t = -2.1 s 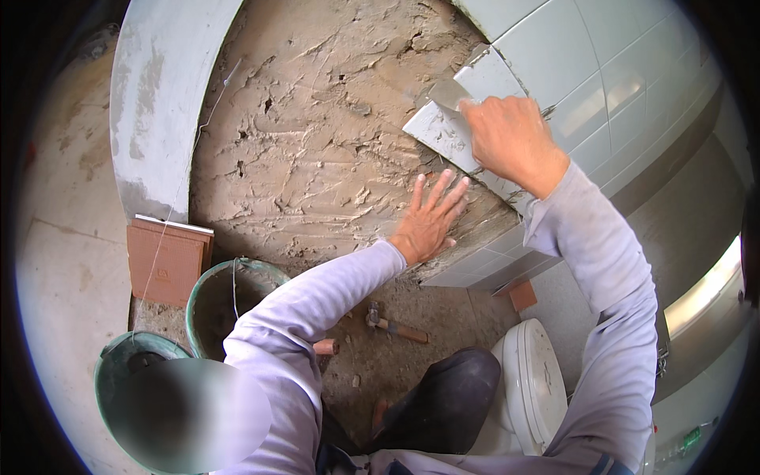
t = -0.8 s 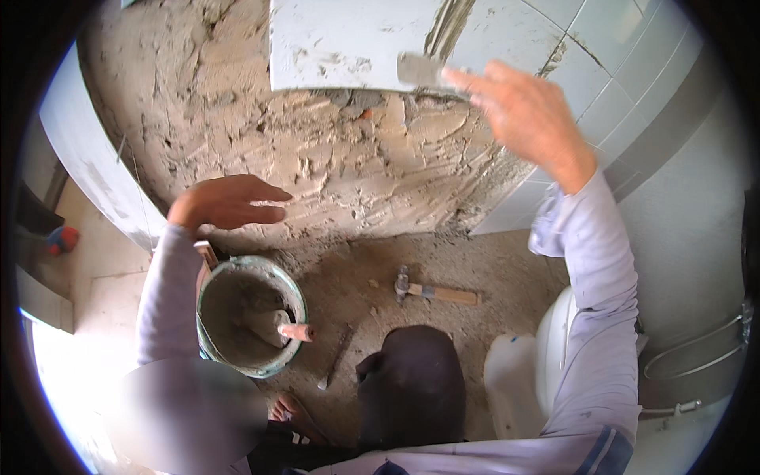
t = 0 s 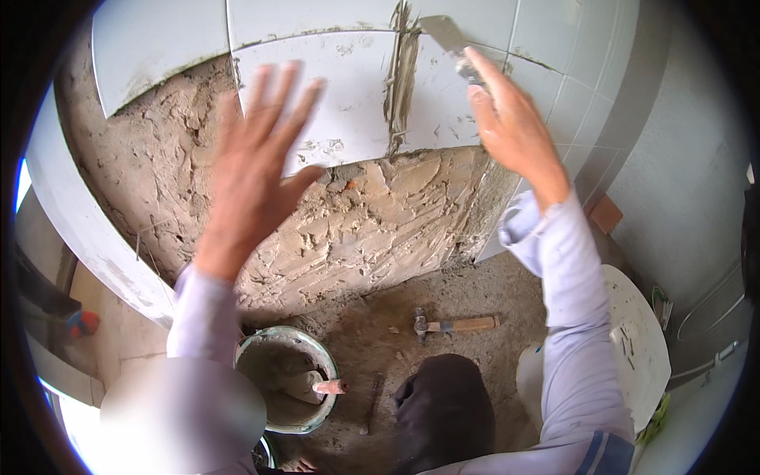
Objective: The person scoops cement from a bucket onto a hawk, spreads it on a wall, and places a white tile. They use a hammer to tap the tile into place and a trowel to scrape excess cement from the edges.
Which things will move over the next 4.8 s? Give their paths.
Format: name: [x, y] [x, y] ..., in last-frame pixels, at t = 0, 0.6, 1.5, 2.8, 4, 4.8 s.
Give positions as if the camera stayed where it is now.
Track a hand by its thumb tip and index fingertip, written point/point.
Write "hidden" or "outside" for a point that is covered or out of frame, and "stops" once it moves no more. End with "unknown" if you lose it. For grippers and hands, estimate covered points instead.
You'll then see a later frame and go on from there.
metal putty knife: [461, 56] [443, 94] [476, 68] [446, 87] [474, 115] [456, 96]
left hand: [305, 163]/[304, 78] [356, 138]/[360, 34] [351, 114]/[356, 36] [350, 117]/[366, 27] [377, 131]/[381, 42] [366, 138]/[382, 42]
right hand: [478, 88]/[473, 55] [436, 99]/[436, 76] [413, 48]/[435, 37] [401, 73]/[415, 55] [430, 94]/[454, 67] [414, 78]/[433, 59]

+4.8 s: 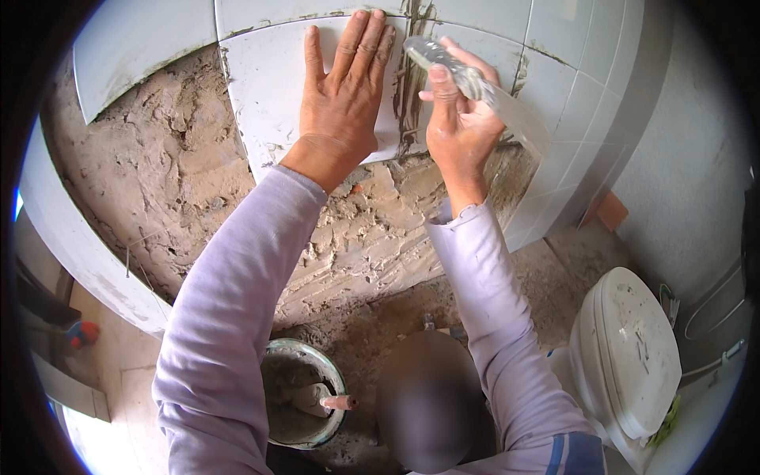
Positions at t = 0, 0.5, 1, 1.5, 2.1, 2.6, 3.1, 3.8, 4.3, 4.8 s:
metal putty knife: [477, 88] [462, 78] [463, 33] [420, 141] [437, 102] [496, 203] [316, 73] [400, 266] [302, 375] [289, 389]
left hand: [374, 136]/[391, 29] [369, 132]/[389, 29] [375, 136]/[389, 31] [380, 133]/[388, 35] [377, 141]/[386, 33] [365, 143]/[386, 52] [395, 142]/[398, 88] unknown
right hand: [431, 68]/[450, 47] [427, 66]/[443, 49] [487, 86]/[484, 44] [455, 156]/[449, 132] [459, 136]/[464, 137] [505, 225]/[516, 235] [351, 75]/[385, 71] [417, 311]/[399, 260] [326, 370]/[326, 364] [301, 385]/[305, 381]

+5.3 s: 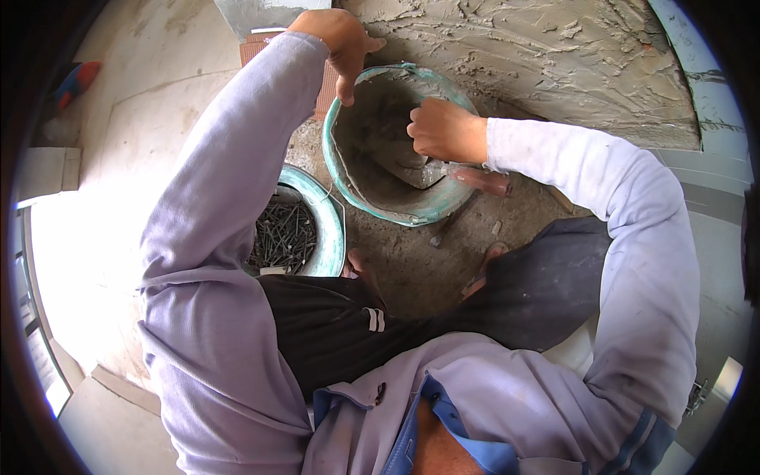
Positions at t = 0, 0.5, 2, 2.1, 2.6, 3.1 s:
metal putty knife: [427, 159] [449, 131] hidden hidden hidden hidden
left hand: [336, 102]/[381, 37] [337, 69]/[371, 24] unknown
right hand: [431, 146]/[440, 145] [458, 112]/[452, 114] unknown

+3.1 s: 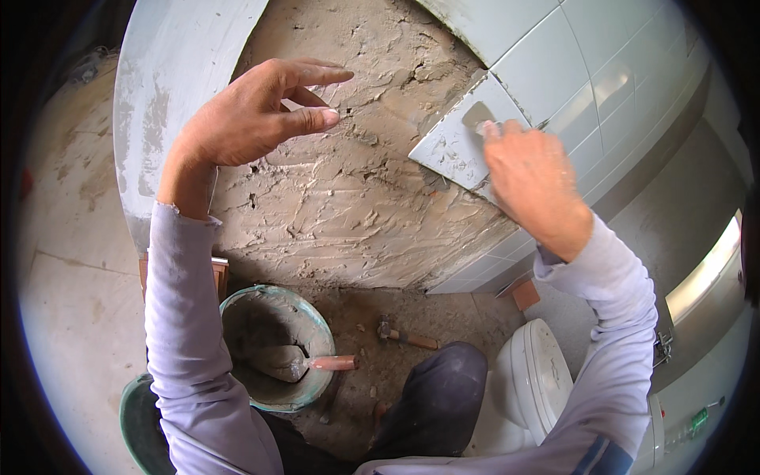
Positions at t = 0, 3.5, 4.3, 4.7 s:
metal putty knife: [484, 122] [490, 136] [495, 103] [498, 100]
left hand: [346, 123]/[348, 76] [316, 70]/[284, 28] [322, 55]/[292, 7] [314, 50]/[283, 5]
right hand: [498, 147]/[500, 132] [505, 146]/[491, 156] [526, 117]/[512, 105] [534, 111]/[513, 98]

